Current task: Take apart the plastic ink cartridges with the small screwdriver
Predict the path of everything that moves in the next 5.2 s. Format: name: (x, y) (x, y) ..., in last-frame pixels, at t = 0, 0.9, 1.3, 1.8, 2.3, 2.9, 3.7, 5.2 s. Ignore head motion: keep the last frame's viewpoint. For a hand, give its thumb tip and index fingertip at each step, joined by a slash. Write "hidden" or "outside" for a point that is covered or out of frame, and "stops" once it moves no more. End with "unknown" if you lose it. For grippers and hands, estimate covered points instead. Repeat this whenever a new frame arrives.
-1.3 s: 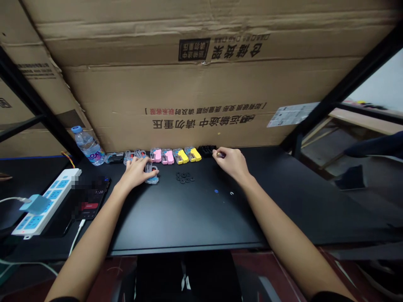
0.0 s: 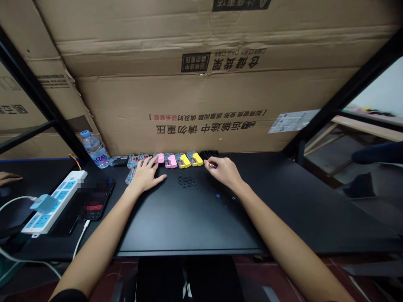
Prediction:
small purple screwdriver: (213, 164) (197, 177) (197, 178) (201, 177) (201, 174) (201, 174) (197, 181) (206, 173)
clear cartridge with pink tip: (159, 158) (176, 172) (169, 173) (168, 175) (177, 165) (176, 165) (172, 180) (174, 182)
pink cartridge cover: (161, 158) (187, 173) (184, 176) (182, 178) (189, 171) (189, 171) (187, 182) (185, 182)
left hand: (163, 174)/(161, 165) (173, 176)/(177, 175) (182, 182)/(177, 169) (181, 183)/(178, 175) (137, 159)/(129, 169) (132, 165)/(125, 173) (185, 188)/(183, 177) (187, 189)/(185, 179)
right hand: (207, 162)/(208, 169) (186, 178)/(185, 173) (184, 181)/(183, 176) (189, 178)/(186, 175) (187, 175)/(188, 172) (188, 175)/(189, 173) (187, 186)/(184, 181) (191, 167)/(188, 177)

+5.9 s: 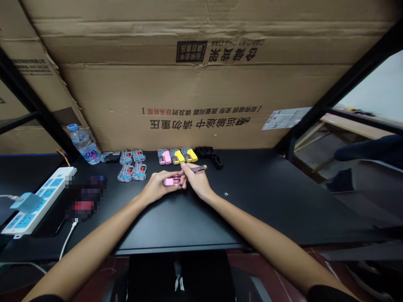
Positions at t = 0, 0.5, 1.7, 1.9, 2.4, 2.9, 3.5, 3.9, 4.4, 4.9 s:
small purple screwdriver: (196, 169) (199, 166) (198, 170) (198, 170) (196, 174) (197, 170) (196, 171) (191, 177) (198, 165) (185, 174)
clear cartridge with pink tip: (171, 181) (167, 177) (170, 176) (170, 176) (170, 177) (173, 174) (174, 174) (155, 164) (154, 165) (165, 163)
pink cartridge cover: (178, 180) (178, 178) (178, 173) (178, 173) (177, 172) (179, 170) (179, 170) (166, 163) (169, 172) (174, 173)
left hand: (180, 187)/(181, 173) (179, 183)/(178, 173) (180, 181)/(179, 171) (180, 182)/(179, 171) (178, 181)/(179, 171) (178, 178)/(179, 168) (179, 177)/(181, 166) (168, 166)/(159, 160) (168, 165)/(157, 162) (171, 165)/(170, 168)
right hand: (181, 162)/(181, 173) (184, 159)/(185, 171) (181, 168)/(187, 179) (181, 168)/(187, 179) (178, 171)/(183, 181) (180, 165)/(183, 177) (180, 164)/(183, 177) (177, 173)/(176, 184) (189, 163)/(182, 167) (176, 172)/(176, 176)

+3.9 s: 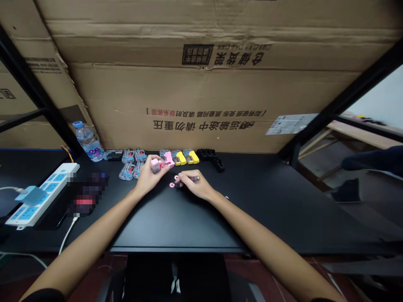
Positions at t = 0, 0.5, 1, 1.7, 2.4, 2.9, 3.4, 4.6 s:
small purple screwdriver: (191, 179) (199, 167) (185, 175) (189, 175) (203, 165) (220, 165) (222, 163) (181, 182)
clear cartridge with pink tip: (157, 164) (155, 165) (167, 163) (170, 165) (150, 153) (151, 158) (154, 162) (151, 155)
pink cartridge cover: (167, 164) (170, 173) (174, 173) (178, 180) (194, 167) (212, 167) stops
clear cartridge with pink tip: (166, 155) (166, 155) (166, 155) (166, 155) (166, 155) (166, 155) (166, 155) (167, 163)
pink cartridge cover: (169, 156) (169, 156) (169, 156) (169, 156) (169, 156) (169, 156) (169, 156) (170, 165)
left hand: (169, 167)/(161, 161) (169, 166)/(159, 162) (172, 166)/(171, 168) (173, 169)/(173, 172) (154, 154)/(152, 152) (156, 159)/(152, 150) (156, 161)/(155, 155) (165, 174)/(170, 172)
right hand: (177, 174)/(176, 185) (190, 165)/(183, 169) (177, 173)/(177, 177) (178, 174)/(185, 183) (199, 164)/(201, 170) (214, 164)/(217, 166) (215, 161)/(217, 161) (179, 183)/(171, 179)

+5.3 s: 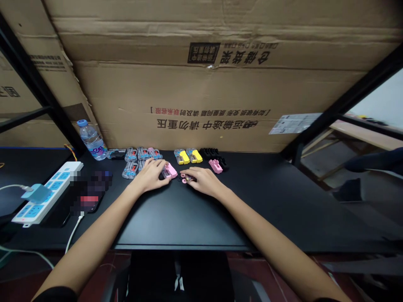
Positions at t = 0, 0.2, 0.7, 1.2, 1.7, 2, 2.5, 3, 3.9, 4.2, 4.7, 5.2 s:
small purple screwdriver: (190, 178) (188, 180) (199, 173) (198, 173) (208, 173) (211, 175) (205, 172) (201, 172) (211, 166) (209, 166) (205, 171) (203, 168)
clear cartridge with pink tip: (167, 170) (169, 169) (173, 165) (167, 165) (170, 174) (170, 175) (173, 181) (172, 180) (173, 177) (170, 172) (179, 177) (182, 176)
pink cartridge cover: (172, 171) (174, 169) (187, 167) (185, 168) (182, 174) (184, 175) (187, 183) (185, 184) (187, 180) (181, 168) (188, 171) (189, 168)
left hand: (170, 177)/(170, 166) (173, 176)/(175, 162) (166, 161)/(173, 162) (178, 173)/(176, 164) (179, 181)/(178, 172) (180, 182)/(180, 174) (182, 193)/(183, 180) (182, 192)/(183, 181) (182, 184)/(182, 175) (178, 174)/(181, 167) (182, 179)/(186, 174) (182, 176)/(187, 170)
right hand: (186, 178)/(179, 173) (181, 178)/(176, 167) (184, 173)/(183, 165) (182, 174)/(179, 168) (204, 162)/(193, 153) (207, 162)/(191, 158) (186, 168)/(188, 179) (183, 168)/(184, 178) (201, 157)/(197, 166) (194, 159)/(191, 166) (185, 164)/(185, 174) (188, 162)/(186, 171)

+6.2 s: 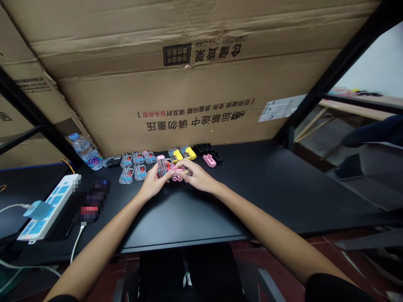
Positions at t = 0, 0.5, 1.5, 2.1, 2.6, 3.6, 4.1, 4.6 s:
small purple screwdriver: (187, 172) (185, 172) (185, 175) (206, 157) (211, 155) (186, 168) stops
clear cartridge with pink tip: (163, 165) (163, 163) (168, 171) (161, 169) (159, 170) (158, 158) (158, 155) (158, 154)
pink cartridge cover: (177, 171) (175, 173) (178, 182) (200, 163) (208, 165) stops
left hand: (173, 170)/(171, 165) (169, 165)/(168, 166) (172, 173)/(172, 170) (166, 170)/(164, 159) (164, 169)/(161, 166) (166, 171)/(165, 160) (165, 172)/(165, 161) (168, 174)/(174, 165)
right hand: (176, 171)/(176, 171) (174, 170)/(174, 173) (177, 177)/(185, 179) (201, 161)/(205, 165) (208, 157)/(210, 160) (186, 167)/(178, 161) (187, 165)/(178, 159) (182, 168)/(175, 165)

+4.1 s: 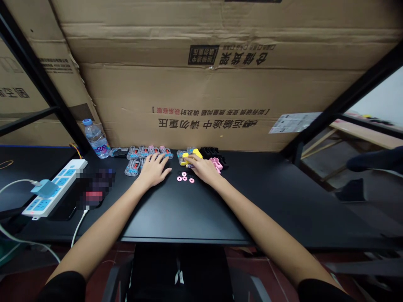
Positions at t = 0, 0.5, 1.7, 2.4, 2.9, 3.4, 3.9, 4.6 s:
small purple screwdriver: (191, 166) (191, 168) (203, 168) (212, 167) (207, 172) (205, 174) (206, 174) (204, 171)
yellow and clear cartridge: (183, 157) (180, 160) (180, 160) (176, 174) stops
left hand: (170, 169)/(171, 159) (174, 172)/(180, 164) (172, 163)/(172, 158) (182, 185)/(180, 174) (183, 189)/(182, 176) stops
right hand: (193, 166)/(184, 159) (187, 167)/(181, 163) (191, 167)/(187, 160) (207, 154)/(193, 168) (187, 165)/(185, 175) (187, 170)/(187, 180) (187, 167)/(185, 179) (188, 162)/(185, 174)

